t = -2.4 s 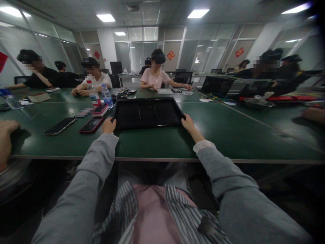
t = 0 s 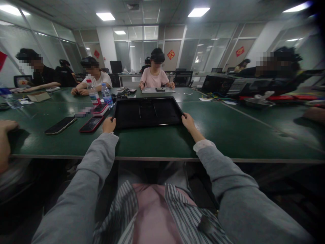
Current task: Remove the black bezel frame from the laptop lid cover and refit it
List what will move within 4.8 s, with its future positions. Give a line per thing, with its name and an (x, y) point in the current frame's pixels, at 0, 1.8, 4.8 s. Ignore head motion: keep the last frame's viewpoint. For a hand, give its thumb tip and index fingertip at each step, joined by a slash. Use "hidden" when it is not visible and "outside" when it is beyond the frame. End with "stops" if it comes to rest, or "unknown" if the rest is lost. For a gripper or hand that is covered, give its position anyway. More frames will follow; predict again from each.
black laptop lid cover: (148, 113) (145, 113) (244, 115)
right hand: (182, 116)/(182, 113) (178, 123)/(179, 117) (179, 115)/(181, 110)

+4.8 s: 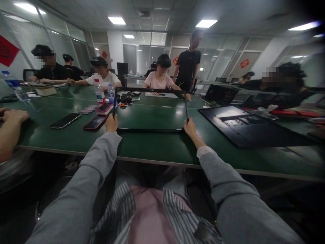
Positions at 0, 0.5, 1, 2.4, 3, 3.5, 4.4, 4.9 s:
black bezel frame: (151, 110) (150, 120) (151, 121) (153, 103) (152, 118) (152, 120) (152, 89) (147, 78)
left hand: (116, 115)/(115, 115) (117, 122)/(116, 122) (118, 123)/(117, 122) (117, 117)/(114, 112) (120, 123)/(119, 123) (133, 131)/(131, 126) (126, 114)/(123, 118) (123, 112)/(120, 115)
right hand: (182, 120)/(184, 116) (184, 125)/(184, 123) (184, 126)/(184, 124) (186, 121)/(188, 119) (186, 124)/(187, 122) (186, 125)/(187, 124) unknown

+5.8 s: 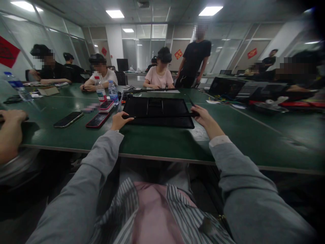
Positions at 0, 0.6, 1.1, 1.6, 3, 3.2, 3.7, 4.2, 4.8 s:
black bezel frame: (158, 105) (155, 109) (155, 112) stops
left hand: (133, 118)/(128, 116) (133, 122)/(130, 121) (126, 116)/(125, 116) (120, 118)/(119, 116) (120, 116)/(118, 115) (124, 114)/(121, 110) (145, 118)/(141, 113) (125, 116)/(121, 112) (121, 114)/(120, 117)
right hand: (193, 106)/(194, 105) (187, 121)/(189, 115) (189, 120)/(188, 115) unknown

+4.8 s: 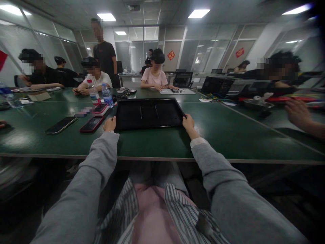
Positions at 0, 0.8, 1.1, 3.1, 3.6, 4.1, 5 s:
black bezel frame: (149, 113) (149, 113) (149, 113) hidden hidden (236, 94) (144, 112)
black laptop lid cover: (149, 114) (149, 114) (149, 114) hidden hidden (245, 115) (245, 115)
left hand: (115, 117)/(115, 119) (116, 117)/(115, 119) (116, 117)/(115, 119) (113, 119)/(110, 118) (113, 119)/(110, 118) (112, 118)/(110, 117) (108, 118)/(109, 119)

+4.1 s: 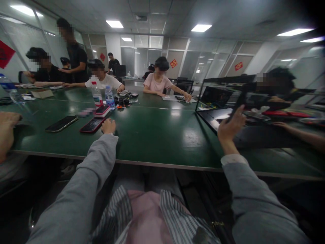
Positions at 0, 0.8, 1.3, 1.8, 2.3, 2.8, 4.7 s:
black bezel frame: (235, 107) (145, 117) (146, 123) (146, 123) (150, 105) (148, 111) (146, 123)
left hand: (113, 121)/(111, 120) (109, 121)/(110, 122) (113, 125)/(111, 125) (114, 125)/(112, 125) (113, 116)/(109, 112) (112, 118)/(110, 114) (114, 125)/(112, 123)
right hand: (225, 121)/(240, 110) (177, 121)/(180, 115) (178, 127)/(178, 122) (179, 127)/(178, 127) (186, 120)/(187, 117) (182, 122)/(183, 119) (179, 127)/(179, 125)

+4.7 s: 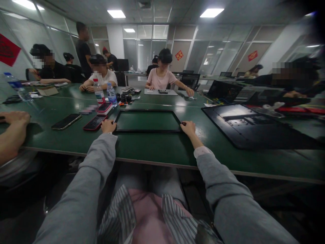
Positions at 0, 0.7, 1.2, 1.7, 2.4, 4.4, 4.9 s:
black bezel frame: (148, 121) (149, 120) (151, 112) (147, 108) (149, 119) (154, 106) (157, 103)
black laptop lid cover: (252, 126) (252, 126) (252, 126) (252, 126) (252, 126) (240, 120) (168, 114)
left hand: (116, 123)/(114, 121) (117, 122)/(115, 120) (115, 118)/(114, 114) (112, 115)/(111, 110) (116, 123)/(114, 121) (126, 121)/(123, 121) (125, 119)/(122, 119)
right hand: (182, 124)/(182, 122) (182, 124)/(182, 122) (186, 120)/(186, 117) (183, 119)/(185, 118) (183, 123)/(182, 120) (228, 136)/(250, 135) (189, 127)/(190, 118)

